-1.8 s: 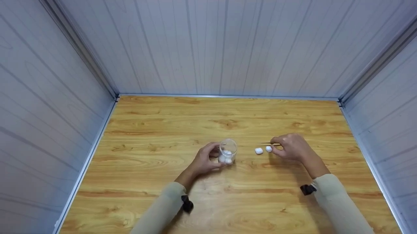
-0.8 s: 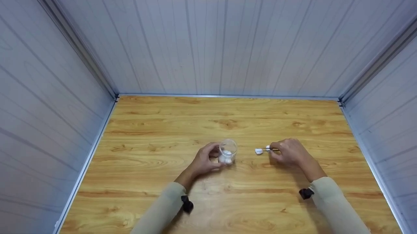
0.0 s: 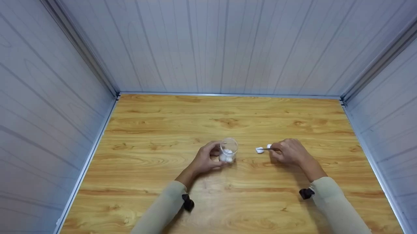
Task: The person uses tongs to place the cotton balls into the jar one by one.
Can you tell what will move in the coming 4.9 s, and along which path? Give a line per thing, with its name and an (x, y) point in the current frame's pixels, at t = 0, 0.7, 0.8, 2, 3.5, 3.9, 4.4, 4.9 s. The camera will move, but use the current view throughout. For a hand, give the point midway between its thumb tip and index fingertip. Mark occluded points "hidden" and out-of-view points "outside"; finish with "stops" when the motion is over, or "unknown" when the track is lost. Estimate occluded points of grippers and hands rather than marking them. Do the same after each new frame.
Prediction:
metal tweezers: (268, 149) (268, 148) (268, 147) (270, 140) (265, 138) (263, 137) (259, 136) (252, 137)
white cotton ball: (259, 150) (259, 149) (260, 147) (260, 139) (254, 137) (252, 136) (248, 136) (241, 137)
right hand: (268, 150) (269, 148) (269, 148) (270, 141) (265, 139) (263, 137) (259, 137) (253, 138)

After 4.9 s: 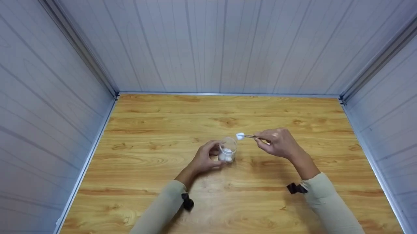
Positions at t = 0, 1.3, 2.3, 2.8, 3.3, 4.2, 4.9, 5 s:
metal tweezers: (251, 136) (239, 144) (244, 141) (252, 139) (258, 139) (271, 140) (279, 141) (279, 141)
white cotton ball: (240, 136) (228, 144) hidden hidden hidden hidden hidden hidden
right hand: (252, 137) (240, 145) (245, 141) (253, 139) (258, 139) (272, 140) (279, 142) (280, 143)

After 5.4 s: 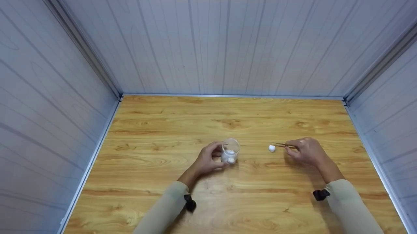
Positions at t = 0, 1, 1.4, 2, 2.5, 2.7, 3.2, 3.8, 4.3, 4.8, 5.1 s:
metal tweezers: (282, 145) (281, 148) (281, 148) (280, 147) (281, 142) (282, 140) (281, 139) (280, 137) (277, 136) (273, 134) (270, 135)
white cotton ball: (272, 148) (272, 148) (271, 148) (271, 146) (271, 141) (271, 138) (270, 136) (266, 133) (264, 132) (260, 130) (256, 131)
right hand: (284, 146) (282, 149) (282, 149) (281, 147) (283, 142) (284, 141) (282, 140) (279, 137) (277, 136) (273, 134) (270, 135)

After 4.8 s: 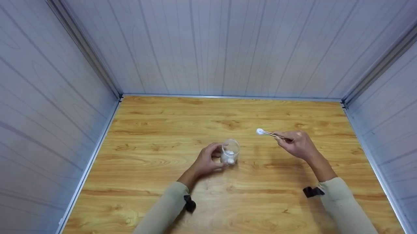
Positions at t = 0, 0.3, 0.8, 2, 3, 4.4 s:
metal tweezers: (273, 135) (269, 135) (263, 137) (251, 143) (249, 145) (249, 146)
white cotton ball: (260, 131) (255, 132) (250, 134) (237, 141) (235, 144) hidden
right hand: (273, 135) (269, 136) (264, 138) (251, 143) (249, 146) (250, 147)

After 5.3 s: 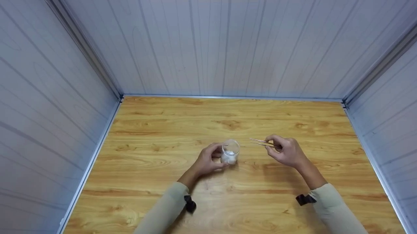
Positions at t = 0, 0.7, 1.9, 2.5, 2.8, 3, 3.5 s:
right hand: (263, 144) (266, 141) (265, 146) (262, 150) (263, 152) (262, 154) (260, 153)

